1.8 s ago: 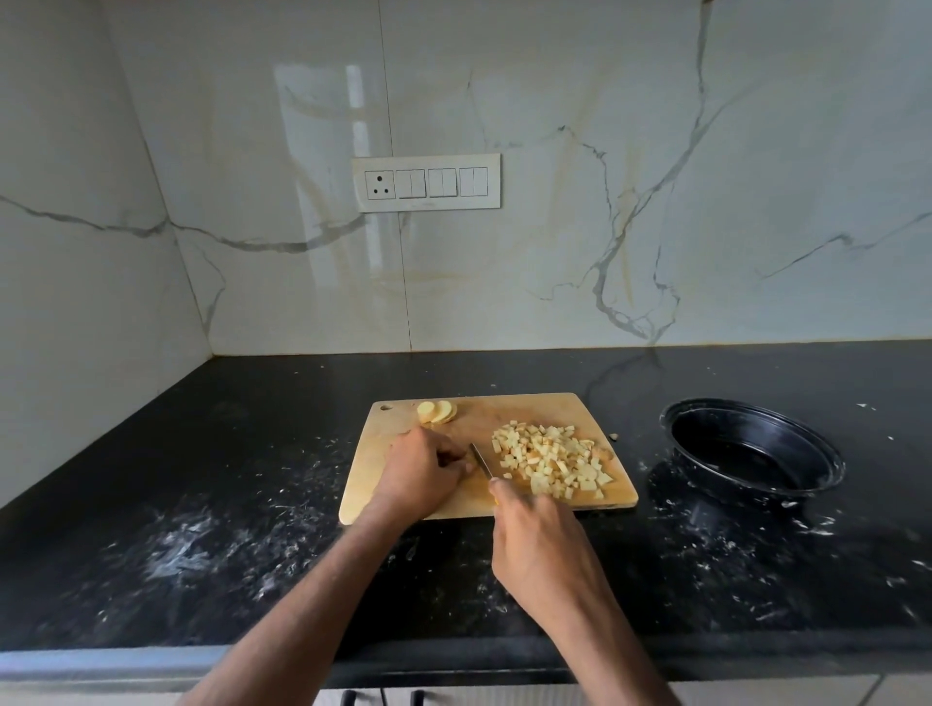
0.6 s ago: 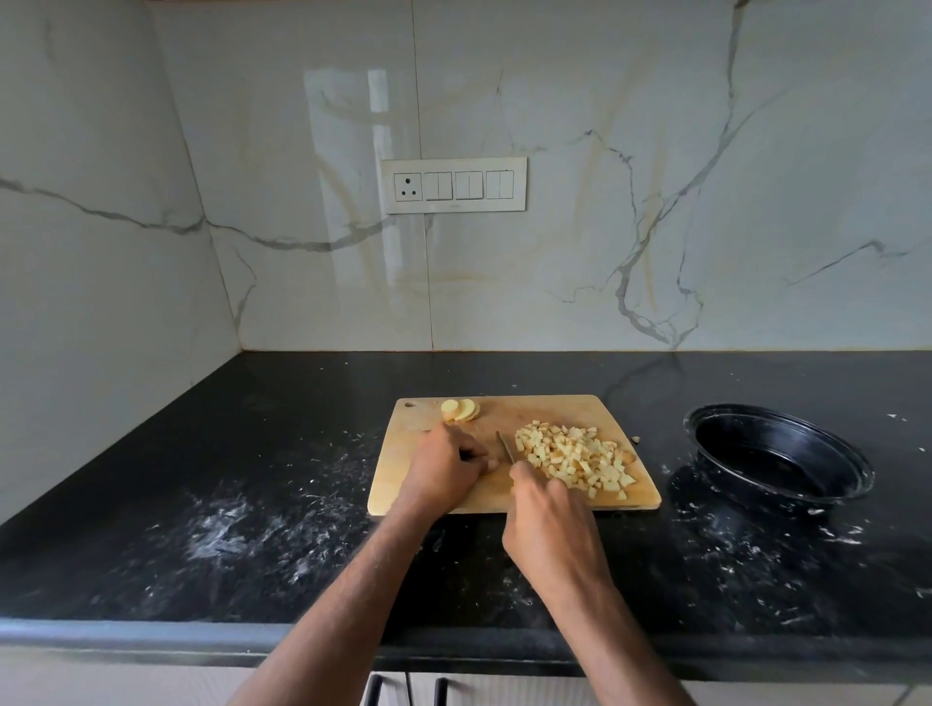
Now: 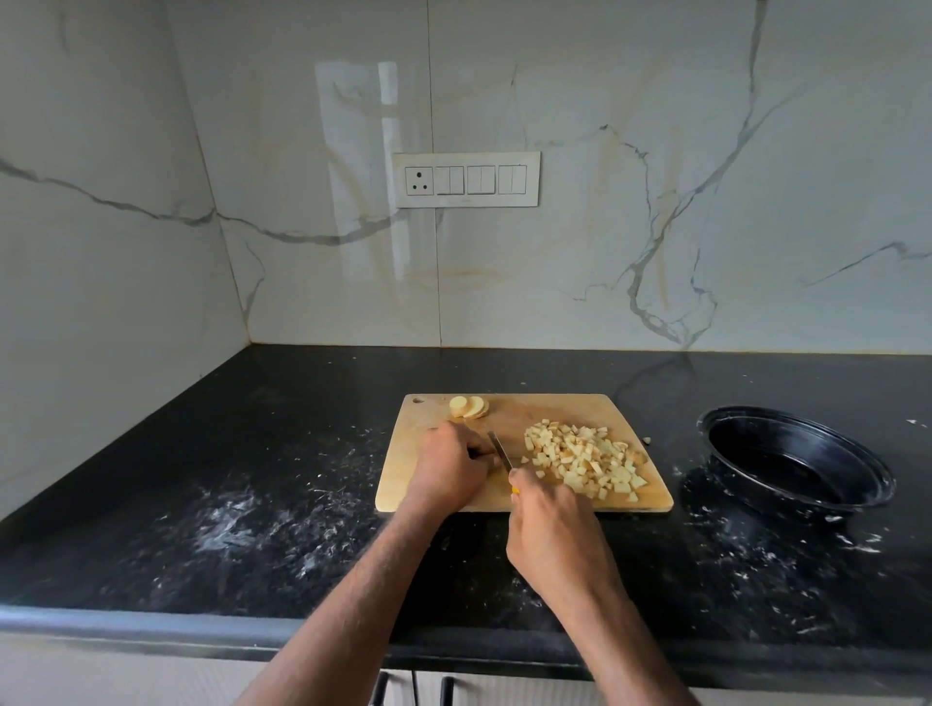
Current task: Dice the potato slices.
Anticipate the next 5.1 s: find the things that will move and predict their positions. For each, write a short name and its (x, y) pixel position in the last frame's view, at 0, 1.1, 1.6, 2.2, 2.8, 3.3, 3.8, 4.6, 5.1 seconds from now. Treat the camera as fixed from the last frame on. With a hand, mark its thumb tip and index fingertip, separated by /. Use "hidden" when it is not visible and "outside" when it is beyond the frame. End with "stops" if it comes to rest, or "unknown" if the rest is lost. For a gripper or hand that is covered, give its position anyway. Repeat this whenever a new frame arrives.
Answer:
yellow-handled knife: (510, 469) (513, 471) (508, 474) (528, 477) (526, 469) (507, 490) (518, 478) (534, 468) (529, 449)
left hand: (494, 457)/(494, 456) (489, 456)/(490, 452) (487, 458)/(489, 452) (486, 449)/(486, 443) (487, 434)/(500, 434) (470, 443)/(474, 438) (473, 456)/(492, 454) (444, 440)/(463, 425) (484, 413)/(483, 384)
right hand: (512, 490)/(505, 466) (509, 484)/(508, 468) (508, 491)/(502, 467) (527, 486)/(522, 477) (530, 507)/(523, 477) (511, 498)/(516, 502) (516, 498)/(519, 499) (530, 478)/(532, 486) (528, 479)/(537, 484)

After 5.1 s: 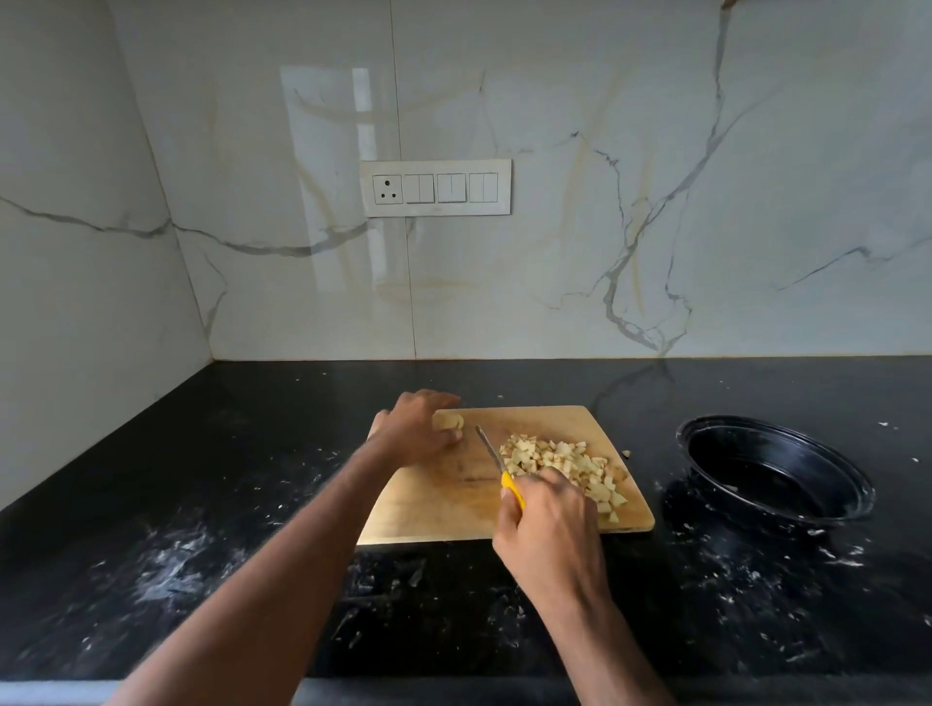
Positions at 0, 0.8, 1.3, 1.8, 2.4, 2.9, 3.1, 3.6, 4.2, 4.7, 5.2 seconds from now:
yellow-handled knife: (504, 470) (494, 487) (502, 467) (488, 497) (479, 494) (476, 504) (475, 508) (518, 544) (473, 499) (472, 514) (513, 548)
round potato slice: (422, 423) (408, 428) (432, 447) (456, 487) stops
left hand: (459, 431)/(457, 400) (420, 444)/(427, 414) (443, 475)/(436, 444) (463, 500)/(472, 471) (463, 495)/(456, 478) (463, 496)/(477, 464) (464, 497)/(476, 477) (464, 493)/(475, 477) (453, 496)/(457, 444) (453, 495)/(469, 473) (455, 493)/(467, 468)
right hand: (504, 503)/(513, 508) (495, 500)/(506, 513) (509, 487)/(515, 487) (492, 511)/(487, 474) (479, 520)/(470, 480) (474, 523)/(469, 475) (474, 536)/(469, 478) (525, 576)/(512, 529) (476, 514)/(469, 470) (475, 536)/(467, 486) (521, 575)/(508, 528)

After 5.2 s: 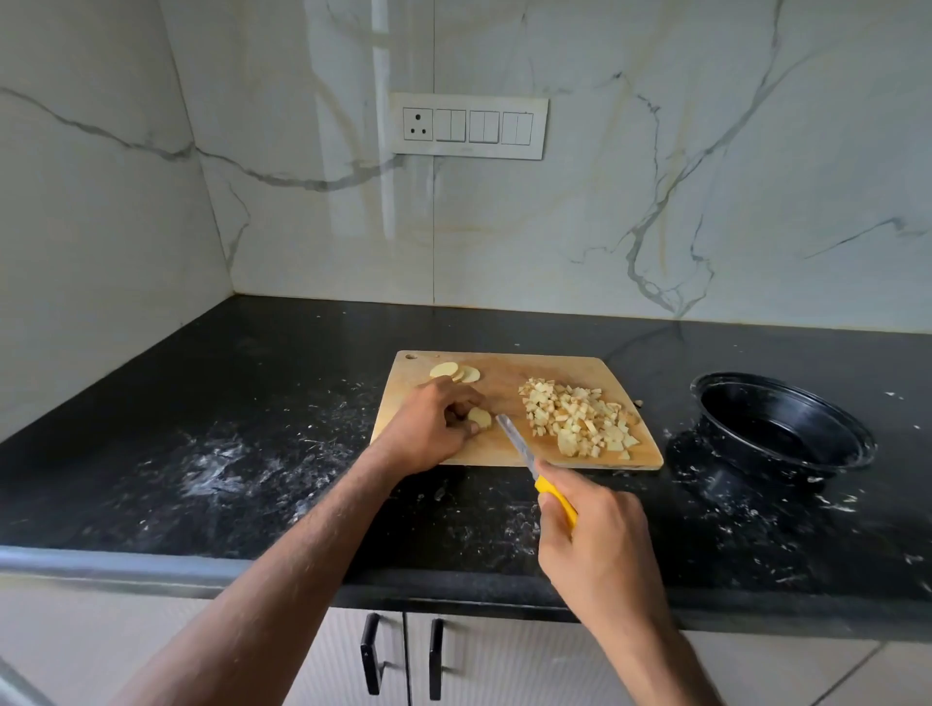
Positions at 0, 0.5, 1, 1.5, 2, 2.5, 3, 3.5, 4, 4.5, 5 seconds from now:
yellow-handled knife: (534, 470) (491, 424) (488, 429) (504, 459) (514, 439) (488, 431) (488, 446) (544, 445) (536, 429) (520, 443) (507, 442)
left hand: (476, 425)/(489, 402) (476, 429)/(468, 381) (473, 427)/(482, 395) (476, 427)/(485, 407) (472, 428)/(467, 391) (469, 430)/(458, 406) (466, 426)/(464, 408) (469, 424)/(487, 399) (471, 420)/(493, 409) (478, 431)/(491, 406) (478, 426)/(462, 417)
right hand: (541, 493)/(530, 453) (492, 435)/(485, 398) (494, 437)/(489, 401) (508, 480)/(499, 439) (517, 452)/(509, 418) (495, 440)/(488, 405) (489, 463)/(485, 420) (547, 463)/(539, 425) (536, 449)/(529, 410) (519, 469)/(512, 428) (506, 473)/(499, 427)

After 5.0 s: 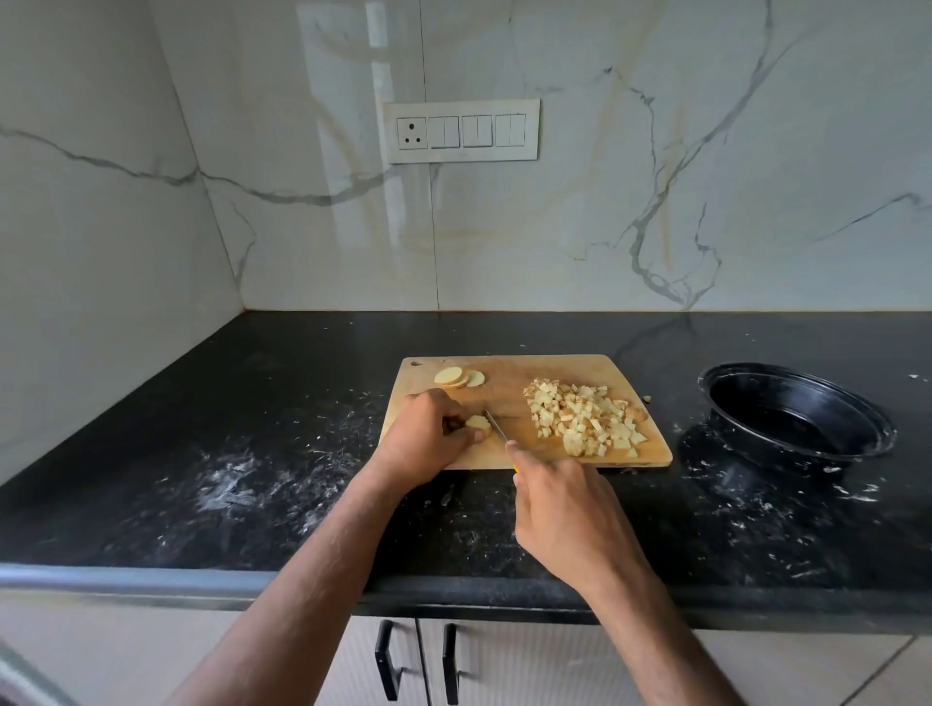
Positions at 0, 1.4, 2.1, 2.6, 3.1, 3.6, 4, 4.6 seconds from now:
right hand: (510, 477)/(502, 431) (497, 451)/(490, 412) (504, 467)/(496, 423) (520, 467)/(512, 432) (517, 475)/(509, 434) (512, 474)/(507, 430) (501, 475)/(498, 426) (503, 460)/(498, 422)

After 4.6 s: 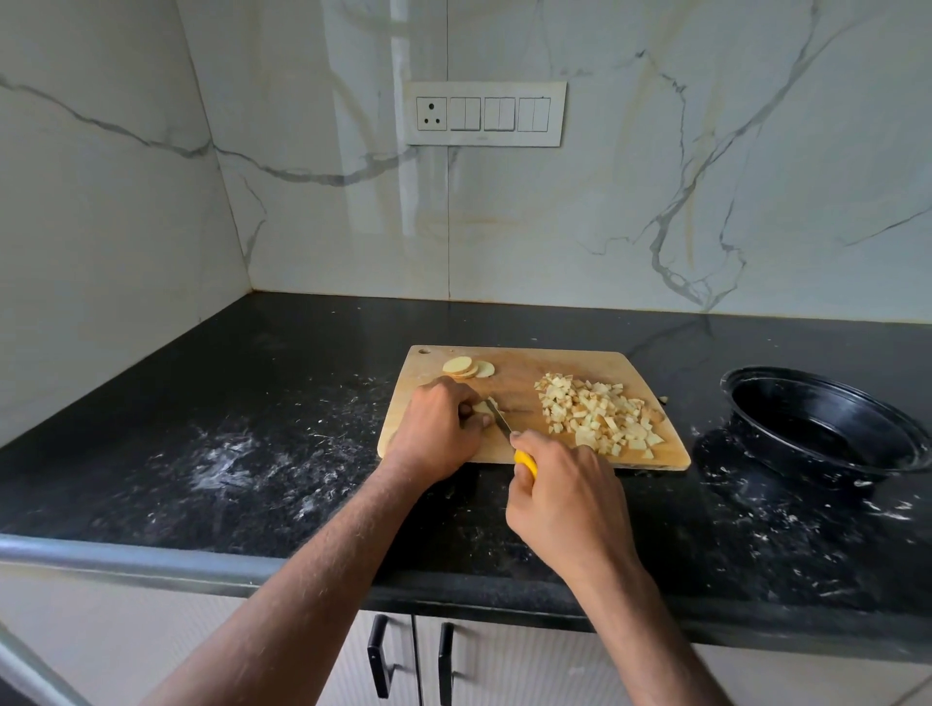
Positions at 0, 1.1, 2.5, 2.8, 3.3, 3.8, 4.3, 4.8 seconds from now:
left hand: (483, 413)/(475, 411) (485, 410)/(483, 396) (489, 410)/(485, 400) (489, 406)/(485, 393) (484, 408)/(476, 398) (484, 410)/(482, 399) stops
right hand: (512, 454)/(508, 413) (527, 453)/(527, 419) (501, 448)/(495, 415) (517, 459)/(514, 419) (508, 449)/(505, 413) (509, 450)/(505, 421) (498, 441)/(491, 408) (520, 451)/(512, 416)

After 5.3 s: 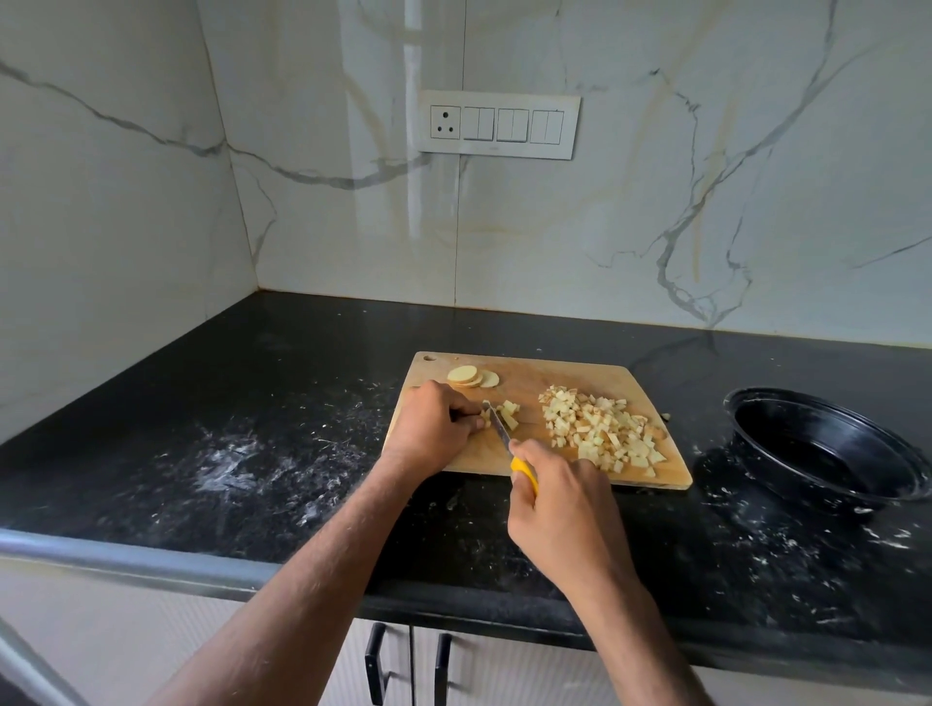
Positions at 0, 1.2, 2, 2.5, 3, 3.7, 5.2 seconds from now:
yellow-handled knife: (513, 448) (523, 473) (541, 433) (531, 437) (530, 431) (538, 437) (512, 427)
round potato slice: (462, 373) (462, 373) (462, 373) (462, 373) (462, 371) (495, 416) (492, 419)
left hand: (479, 418)/(478, 404) (476, 411)/(481, 404) (469, 407)/(468, 410) (469, 412)/(471, 413) (470, 383)/(467, 358) (476, 425)/(516, 414) (502, 421)/(492, 409)
right hand: (513, 462)/(507, 426) (532, 491)/(521, 464) (539, 451)/(537, 416) (527, 448)/(525, 413) (524, 449)/(526, 411) (530, 448)/(532, 411) (512, 435)/(507, 406)

